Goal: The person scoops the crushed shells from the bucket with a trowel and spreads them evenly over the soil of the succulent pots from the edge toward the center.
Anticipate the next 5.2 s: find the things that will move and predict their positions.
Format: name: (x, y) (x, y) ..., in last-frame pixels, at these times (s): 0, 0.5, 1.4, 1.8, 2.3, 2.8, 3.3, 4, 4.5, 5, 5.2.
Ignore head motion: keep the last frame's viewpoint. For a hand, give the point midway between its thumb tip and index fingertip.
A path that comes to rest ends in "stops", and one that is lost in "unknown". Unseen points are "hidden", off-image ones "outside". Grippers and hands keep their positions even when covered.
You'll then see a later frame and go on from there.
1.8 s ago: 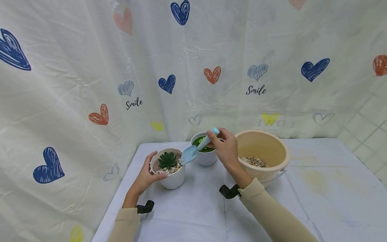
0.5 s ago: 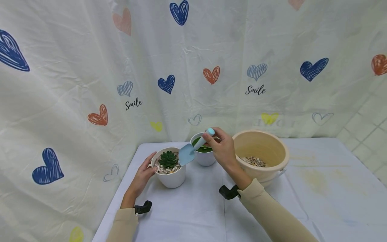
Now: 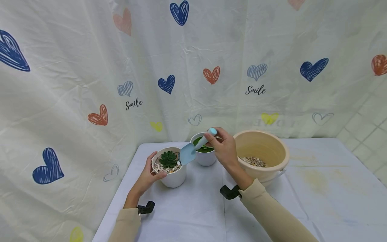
light blue trowel: (197, 147) (206, 143) (269, 138) (270, 144) (264, 147) (260, 153) (256, 153) (255, 154) (256, 151) (257, 149) (259, 148)
left hand: (166, 162) (164, 162) (160, 158) (185, 145) (232, 152) (241, 150) stops
right hand: (211, 133) (226, 128) (296, 127) (287, 132) (275, 135) (270, 139) (266, 139) (268, 137) (273, 133) (277, 131) (279, 130)

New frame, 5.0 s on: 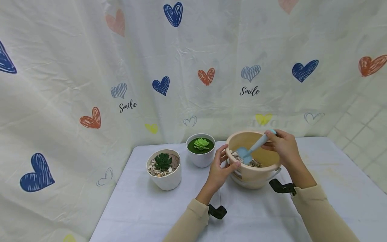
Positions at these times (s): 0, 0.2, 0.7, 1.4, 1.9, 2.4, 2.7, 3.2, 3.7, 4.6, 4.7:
light blue trowel: (253, 149) (254, 148) (258, 146) (263, 145) (263, 145) (264, 143) (261, 141) (247, 137) (230, 138) (204, 146) (203, 146)
left hand: (239, 153) (239, 153) (239, 153) (239, 153) (239, 153) (239, 153) (236, 154) (209, 152) (164, 151) (163, 165) (163, 165)
right hand: (271, 131) (274, 130) (283, 131) (292, 133) (292, 133) (294, 133) (294, 131) (279, 124) (258, 124) (226, 132) (224, 133)

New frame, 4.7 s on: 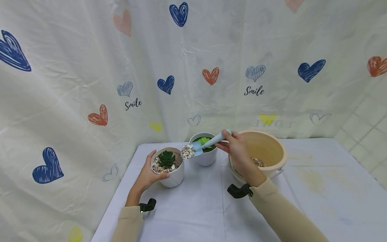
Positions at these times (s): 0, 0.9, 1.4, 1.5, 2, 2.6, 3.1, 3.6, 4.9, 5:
light blue trowel: (206, 145) (200, 148) stops
right hand: (227, 132) (217, 133) (215, 132) (214, 132) (215, 132) stops

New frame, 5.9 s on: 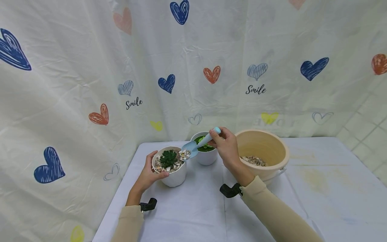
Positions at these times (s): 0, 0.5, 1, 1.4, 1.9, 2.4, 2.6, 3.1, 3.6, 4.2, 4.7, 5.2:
light blue trowel: (200, 145) (199, 144) (199, 144) (199, 143) (198, 144) (198, 144) (197, 142) (196, 144) (195, 144) (195, 145) (214, 136) (266, 132)
left hand: (167, 162) (166, 161) (165, 162) (164, 161) (164, 161) (166, 161) (165, 161) (163, 161) (162, 161) (161, 159) (160, 159) (169, 152)
right hand: (216, 131) (215, 131) (214, 131) (215, 130) (213, 131) (213, 131) (212, 130) (211, 132) (209, 133) (209, 134) (236, 125) (293, 122)

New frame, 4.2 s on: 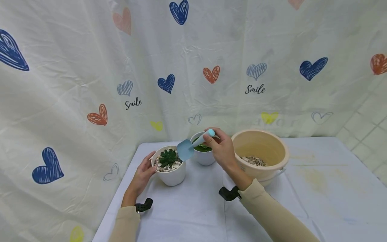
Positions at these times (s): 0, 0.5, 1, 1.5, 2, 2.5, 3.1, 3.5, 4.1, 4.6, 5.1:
light blue trowel: (194, 145) (214, 136) (266, 132) (259, 143) (257, 147) (254, 150) (254, 152) (254, 151) (257, 147) (260, 145) (265, 144)
left hand: (160, 160) (159, 159) (168, 152) (219, 153) (243, 149) stops
right hand: (209, 134) (235, 125) (293, 122) (273, 131) (264, 136) (262, 138) (265, 138) (268, 135) (276, 130) (284, 128) (294, 130)

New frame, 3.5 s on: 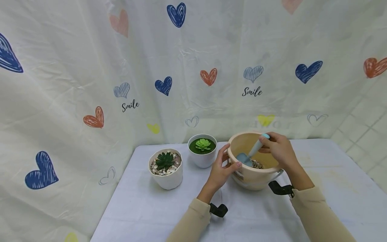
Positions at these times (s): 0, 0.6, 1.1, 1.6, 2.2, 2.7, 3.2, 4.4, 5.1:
light blue trowel: (252, 153) (254, 149) (257, 147) (262, 146) (264, 145) (264, 145) (265, 144) (224, 140) (204, 146)
left hand: (240, 153) (240, 153) (240, 153) (240, 153) (240, 153) (240, 153) (235, 158) (164, 157) (165, 163)
right hand: (265, 137) (273, 132) (281, 130) (290, 132) (292, 133) (293, 133) (294, 132) (250, 127) (224, 133)

